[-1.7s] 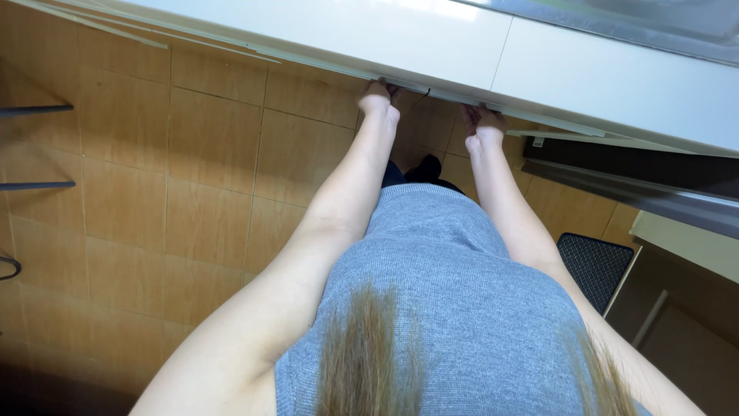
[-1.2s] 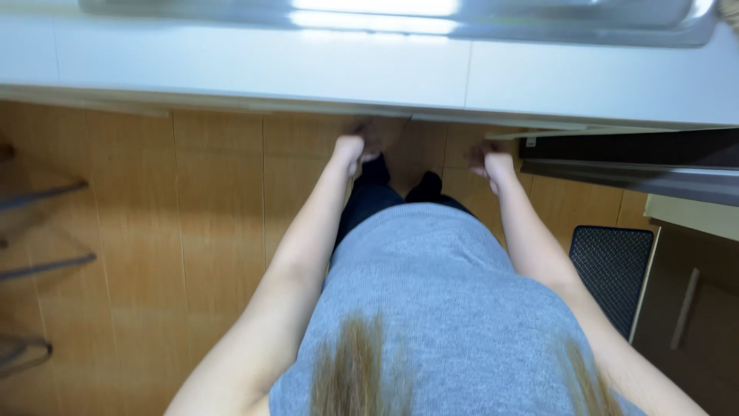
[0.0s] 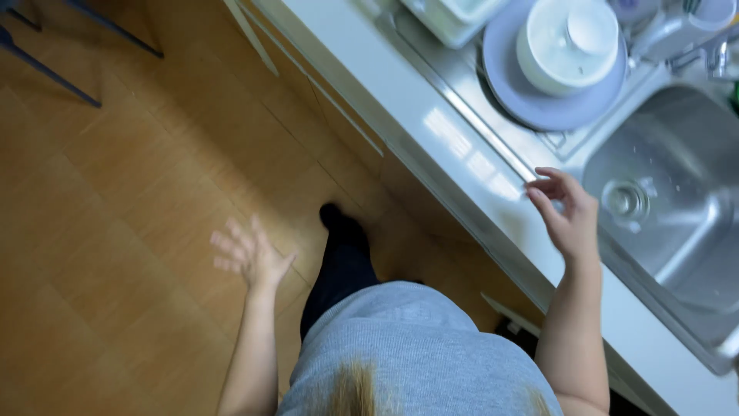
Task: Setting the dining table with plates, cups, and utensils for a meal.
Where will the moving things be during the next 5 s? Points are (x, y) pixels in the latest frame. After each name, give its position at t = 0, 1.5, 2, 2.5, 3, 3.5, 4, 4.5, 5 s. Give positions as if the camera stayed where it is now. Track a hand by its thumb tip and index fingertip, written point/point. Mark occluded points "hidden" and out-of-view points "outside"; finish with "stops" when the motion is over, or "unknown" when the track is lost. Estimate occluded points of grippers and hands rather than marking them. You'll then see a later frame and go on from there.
left hand: (297, 255)/(259, 214) outside outside outside outside outside outside outside outside
right hand: (534, 191)/(534, 174) outside outside outside outside outside outside outside outside

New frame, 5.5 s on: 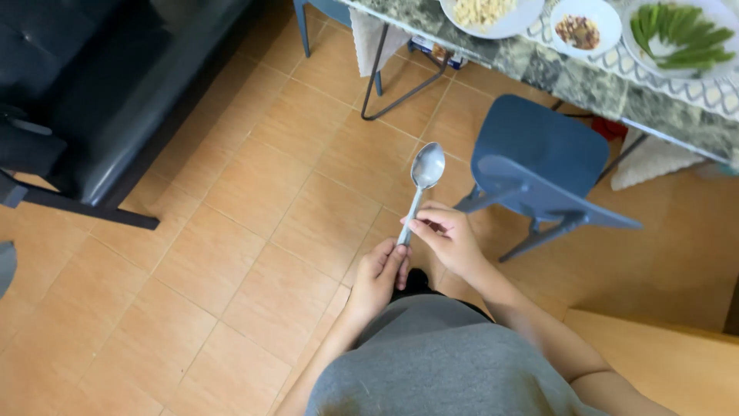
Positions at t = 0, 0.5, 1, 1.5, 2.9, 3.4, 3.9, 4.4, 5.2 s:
metal spoon: (419, 192) outside outside outside outside outside hidden hidden hidden
metal spoon: (419, 192) outside outside outside outside outside hidden hidden hidden
left hand: (405, 249)/(413, 258) (358, 40)/(364, 51) outside outside outside (428, 8)/(437, 13) (453, 204)/(462, 212) (650, 349)/(671, 352) outside
right hand: (411, 224)/(404, 220) (394, 79)/(393, 79) outside/(428, 6) outside (446, 7)/(448, 18) (415, 85)/(415, 92) (404, 254)/(402, 258) (491, 393)/(491, 395) outside

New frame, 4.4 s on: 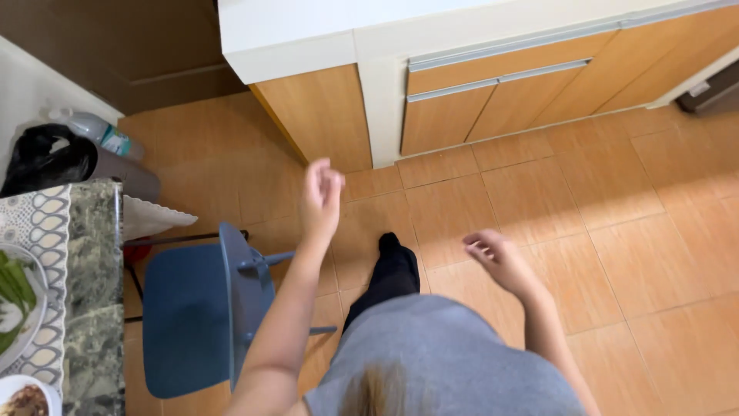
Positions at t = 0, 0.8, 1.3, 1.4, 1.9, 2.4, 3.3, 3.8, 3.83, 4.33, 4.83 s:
left hand: (339, 181)/(331, 167) outside outside outside outside outside outside outside outside outside outside
right hand: (468, 255)/(467, 250) (474, 7)/(470, 7) outside outside (663, 11)/outside outside outside outside outside outside outside

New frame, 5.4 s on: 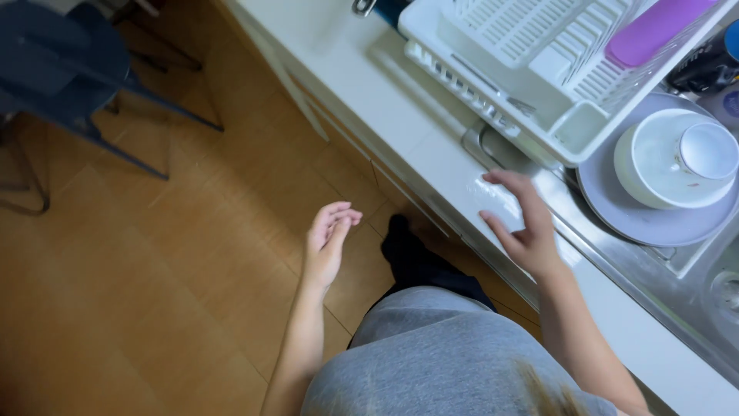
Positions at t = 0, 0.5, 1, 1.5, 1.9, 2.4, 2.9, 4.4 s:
purple plastic cup: (658, 29) (657, 38) (326, 54) outside outside outside outside hidden
left hand: (344, 218)/(347, 206) (256, 140)/(260, 136) (202, 46)/(205, 33) outside outside outside outside (124, 41)/(130, 37)
right hand: (485, 210)/(498, 172) (681, 24)/outside outside outside outside outside outside (205, 180)/(211, 184)

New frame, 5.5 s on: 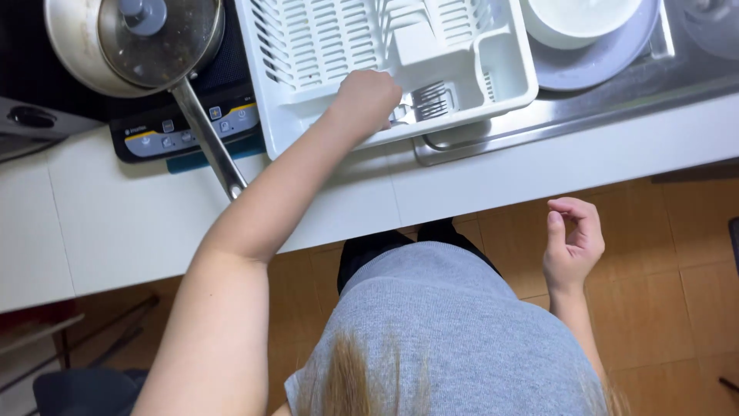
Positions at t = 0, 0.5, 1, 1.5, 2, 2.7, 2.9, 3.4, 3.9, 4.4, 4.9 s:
metal fork: (404, 110) (409, 102) outside outside outside outside outside outside outside outside outside
metal fork: (406, 117) (398, 105) (197, 286) outside outside outside outside outside outside outside outside
left hand: (380, 120)/(380, 108) (373, 111)/(370, 108) (225, 309)/(234, 305) outside outside outside outside outside outside outside outside
right hand: (552, 212)/(553, 206) (540, 194)/(538, 190) (338, 306)/(324, 298) outside outside outside outside outside outside outside outside

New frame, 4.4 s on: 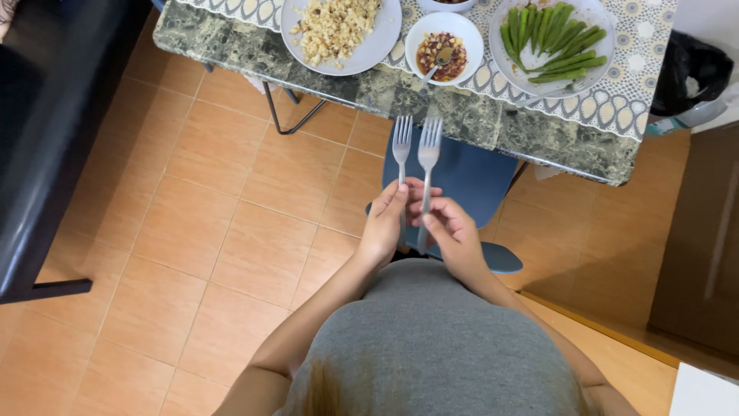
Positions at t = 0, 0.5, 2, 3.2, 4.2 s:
metal fork: (427, 176) (506, 93) outside outside outside
metal fork: (402, 173) (316, 164) outside outside outside
left hand: (399, 183)/(419, 184) (325, 173)/(329, 167) outside outside outside
right hand: (428, 216)/(421, 208) (530, 146)/(530, 130) outside outside outside

